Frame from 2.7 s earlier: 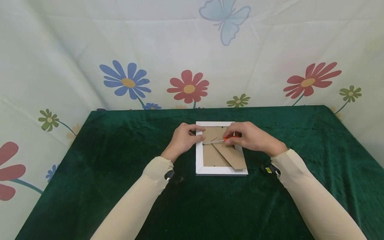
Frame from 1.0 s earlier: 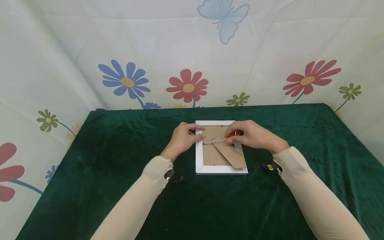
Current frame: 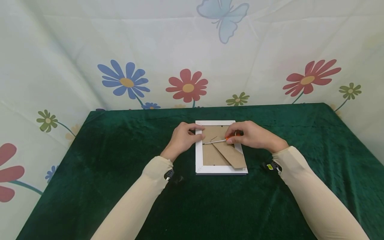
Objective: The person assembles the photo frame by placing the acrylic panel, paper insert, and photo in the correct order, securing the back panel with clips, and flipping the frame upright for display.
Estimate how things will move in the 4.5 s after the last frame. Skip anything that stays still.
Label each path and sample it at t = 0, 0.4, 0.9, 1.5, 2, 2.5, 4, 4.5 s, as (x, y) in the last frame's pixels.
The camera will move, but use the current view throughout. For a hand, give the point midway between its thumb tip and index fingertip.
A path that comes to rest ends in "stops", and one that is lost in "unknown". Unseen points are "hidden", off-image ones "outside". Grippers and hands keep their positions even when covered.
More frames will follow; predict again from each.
orange-handled screwdriver: (227, 139) (227, 140) (227, 140) (229, 140) (238, 150) (239, 153) (239, 157) (239, 157)
right hand: (222, 140) (222, 141) (222, 141) (223, 141) (231, 149) (232, 153) (233, 158) (233, 159)

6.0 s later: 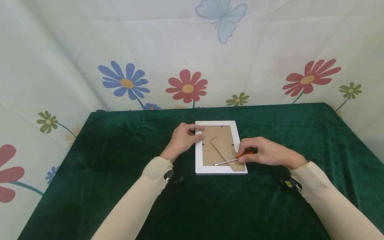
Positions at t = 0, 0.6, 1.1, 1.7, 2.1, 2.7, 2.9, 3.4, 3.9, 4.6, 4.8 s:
orange-handled screwdriver: (239, 158) (239, 158) (239, 158) (239, 160) (239, 160) (239, 160) (240, 159) (243, 145) (246, 135) (250, 120) (250, 117)
right hand: (233, 158) (233, 158) (234, 160) (234, 161) (234, 161) (235, 161) (234, 159) (236, 147) (240, 136) (245, 122) (245, 119)

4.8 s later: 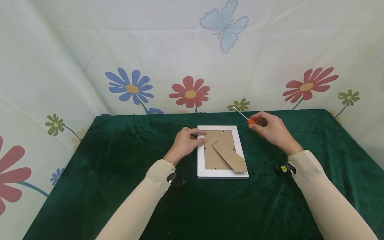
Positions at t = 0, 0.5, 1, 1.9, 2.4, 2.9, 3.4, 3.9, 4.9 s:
orange-handled screwdriver: (251, 122) (252, 122) (253, 124) (256, 128) stops
white photo frame: (222, 151) (222, 151) (222, 151) (222, 151) (222, 151) (221, 151) (219, 147) (217, 143) (215, 141)
left hand: (202, 137) (202, 136) (202, 137) (201, 137) (197, 131) (195, 136) (195, 127) (195, 122) (200, 118)
right hand: (246, 124) (247, 123) (249, 125) (254, 124) (236, 127) (229, 135) (228, 133) (225, 134) (213, 136)

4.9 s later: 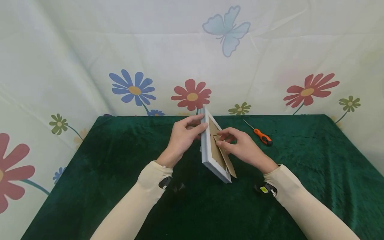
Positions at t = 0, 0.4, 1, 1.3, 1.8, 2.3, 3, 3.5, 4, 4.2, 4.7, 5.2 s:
white photo frame: (215, 144) (215, 143) (218, 143) (221, 143) (225, 143) (228, 142) (224, 135) (217, 131) (214, 132) (213, 133) (212, 135) (212, 137)
left hand: (201, 120) (202, 119) (206, 123) (207, 126) (204, 140) (206, 141) (199, 133) (190, 123) (189, 123) (189, 124) (189, 128) (189, 130)
right hand: (213, 138) (213, 137) (219, 128) (220, 128) (227, 124) (230, 124) (233, 118) (232, 120) (229, 125) (227, 127) (225, 130) (225, 133)

